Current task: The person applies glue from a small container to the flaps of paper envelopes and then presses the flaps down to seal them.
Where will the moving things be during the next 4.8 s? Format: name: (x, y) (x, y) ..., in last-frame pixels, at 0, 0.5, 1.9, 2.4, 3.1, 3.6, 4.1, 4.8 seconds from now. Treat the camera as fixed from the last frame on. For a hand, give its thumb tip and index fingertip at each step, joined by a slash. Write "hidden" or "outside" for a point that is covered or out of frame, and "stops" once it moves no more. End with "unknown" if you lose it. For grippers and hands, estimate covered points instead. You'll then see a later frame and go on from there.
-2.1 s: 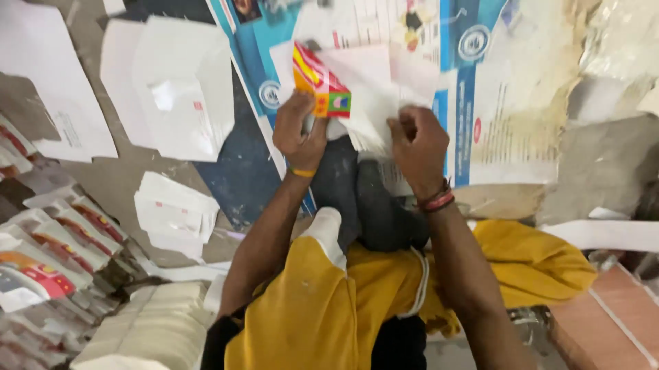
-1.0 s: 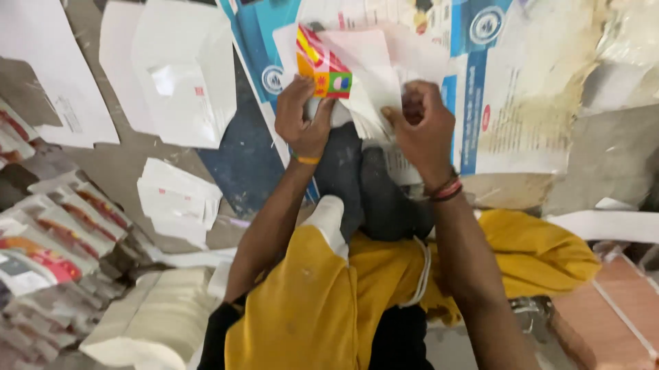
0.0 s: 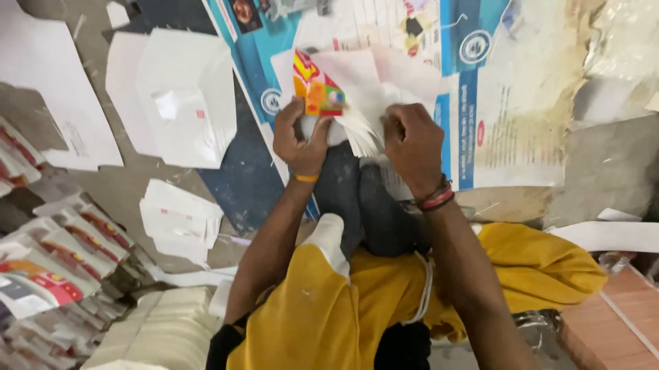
stack of printed envelope blanks: (358, 98) (351, 99) (357, 91) (358, 81) (359, 85) (359, 79) (361, 68) (357, 91)
left hand: (330, 105)/(307, 98) (334, 86)/(332, 67) (299, 95)/(302, 78) (301, 86)/(301, 75) (298, 79)/(297, 73) (298, 80)/(296, 77) (307, 80)/(302, 77) (297, 69)/(300, 64)
right hand: (379, 118)/(390, 99) (381, 114)/(370, 103) (377, 119)/(391, 93) (375, 119)/(392, 86) (371, 120)/(381, 91) (370, 118)/(384, 91) (377, 113)/(375, 99) (370, 115)/(379, 83)

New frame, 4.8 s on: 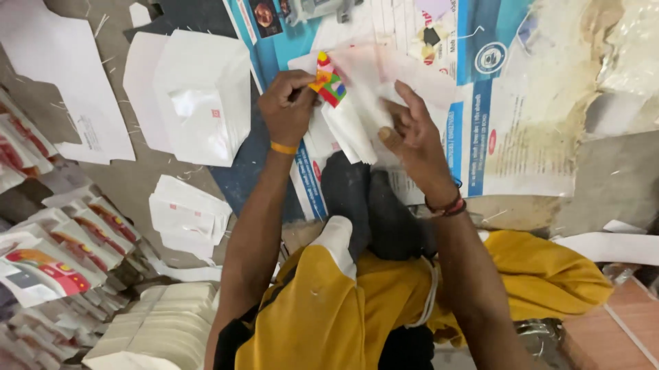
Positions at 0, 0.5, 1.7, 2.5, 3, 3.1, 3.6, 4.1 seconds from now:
stack of printed envelope blanks: (366, 103) (367, 86) (362, 103) (372, 95) (370, 103) (368, 79) (367, 83) (372, 109)
flat gray creasing tool: hidden hidden hidden (405, 85) (380, 92) (396, 25) (417, 180) (417, 180)
left hand: (310, 82)/(313, 77) (307, 78)/(306, 79) (312, 81)/(308, 92) (383, 137)/(372, 78) (386, 131)/(349, 66) (384, 147)/(365, 76) (381, 130)/(369, 61) (382, 141)/(364, 76)
right hand: (378, 125)/(387, 95) (375, 129)/(385, 110) (363, 139)/(377, 110) (407, 109)/(408, 105) (380, 97)/(385, 89) (387, 56)/(390, 50) (431, 147)/(445, 133) (408, 145)/(432, 136)

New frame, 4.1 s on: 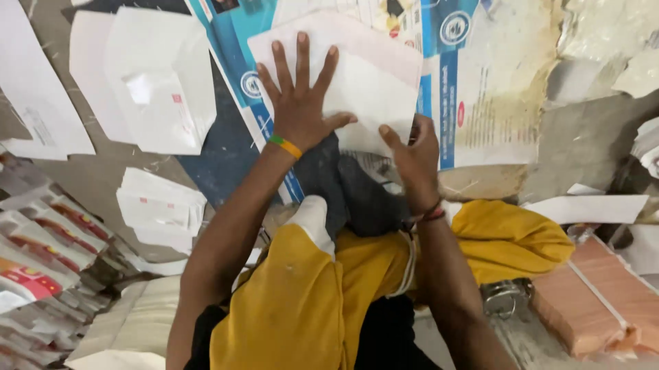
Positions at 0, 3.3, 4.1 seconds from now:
stack of printed envelope blanks: (345, 82) (355, 30) (355, 30)
stack of printed envelope blanks: (144, 80) (126, 48) (104, 44)
left hand: (357, 117)/(334, 46) (172, 97)/(162, 83) (172, 85)/(124, 53)
right hand: (384, 120)/(408, 110) outside (169, 66)/(193, 45)

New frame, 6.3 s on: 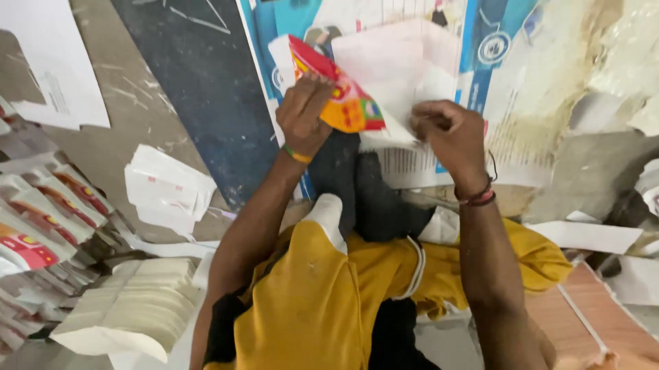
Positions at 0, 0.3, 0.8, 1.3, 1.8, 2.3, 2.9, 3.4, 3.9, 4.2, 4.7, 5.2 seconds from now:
stack of printed envelope blanks: (348, 101) (346, 107) (346, 97) (352, 96) (358, 92) (351, 96) (361, 86) (358, 83) (363, 83) (364, 66) (362, 75) (361, 64)
left hand: (328, 111)/(330, 95) (334, 106)/(327, 90) (319, 103)/(325, 84) (321, 98)/(327, 83) (324, 97)/(326, 77) (315, 104)/(324, 86) (322, 91)/(322, 78) (325, 83)/(318, 69) (322, 84)/(319, 72) (310, 101)/(317, 83) (308, 107)/(314, 92) (310, 104)/(312, 89)
right hand: (415, 123)/(418, 110) (404, 128)/(410, 112) (406, 119)/(427, 96) (413, 118)/(426, 81) (403, 125)/(411, 97) (407, 127)/(419, 95) (411, 114)/(414, 106) (396, 112)/(403, 92) (395, 116)/(404, 94) (406, 99)/(411, 70) (399, 110)/(406, 77) (397, 103)/(410, 67)

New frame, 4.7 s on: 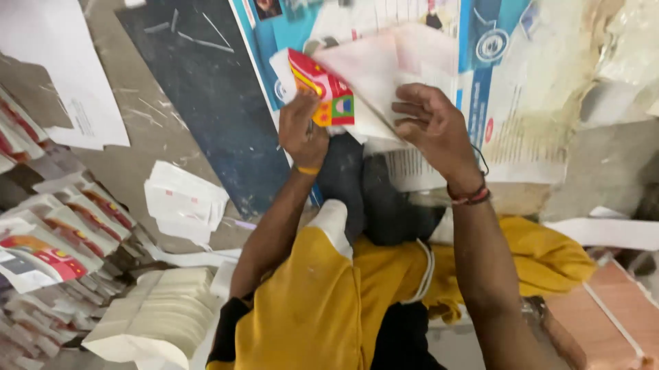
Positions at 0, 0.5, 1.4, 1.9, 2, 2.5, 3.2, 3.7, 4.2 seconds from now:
left hand: (313, 123)/(317, 110) (315, 121)/(315, 107) (319, 100)/(307, 96) (314, 91)/(305, 89) (317, 125)/(310, 119) (317, 120)/(307, 112) (330, 117)/(313, 101) (296, 83)/(295, 77) (300, 98)/(310, 89)
right hand: (398, 123)/(404, 90) (395, 116)/(406, 80) (384, 123)/(393, 102) (383, 117)/(392, 90) (381, 123)/(399, 93) (378, 118)/(388, 90) (391, 97)/(385, 87) (379, 116)/(386, 90) (377, 97)/(391, 72)

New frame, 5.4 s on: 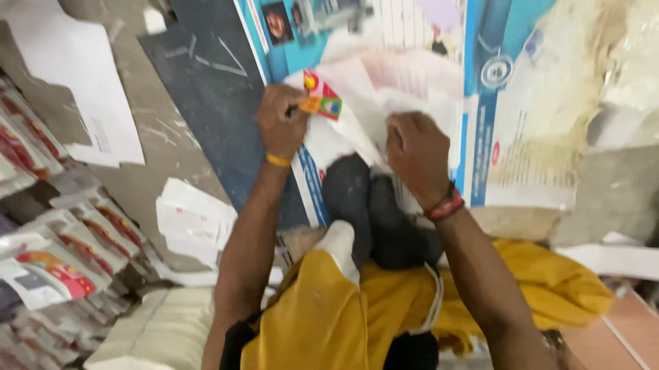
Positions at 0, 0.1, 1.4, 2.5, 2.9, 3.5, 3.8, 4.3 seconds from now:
stack of printed envelope blanks: (371, 108) (370, 111) (369, 115) (365, 112) (360, 98) (367, 103) (373, 110) (374, 97)
flat gray creasing tool: hidden hidden hidden (431, 201) (401, 130) (409, 102) (419, 197) (418, 202)
left hand: (313, 97)/(303, 97) (311, 87)/(301, 88) (309, 88)/(297, 90) (385, 132)/(360, 67) (387, 144)/(353, 72) (367, 144)/(354, 52) (374, 145)/(364, 55) (369, 160)/(378, 123)
right hand: (384, 138)/(391, 120) (371, 140)/(379, 112) (384, 131)/(379, 124) (429, 195)/(424, 189) (405, 116)/(396, 110) (383, 121)/(374, 123) (400, 199)/(401, 176) (458, 138)/(459, 157)

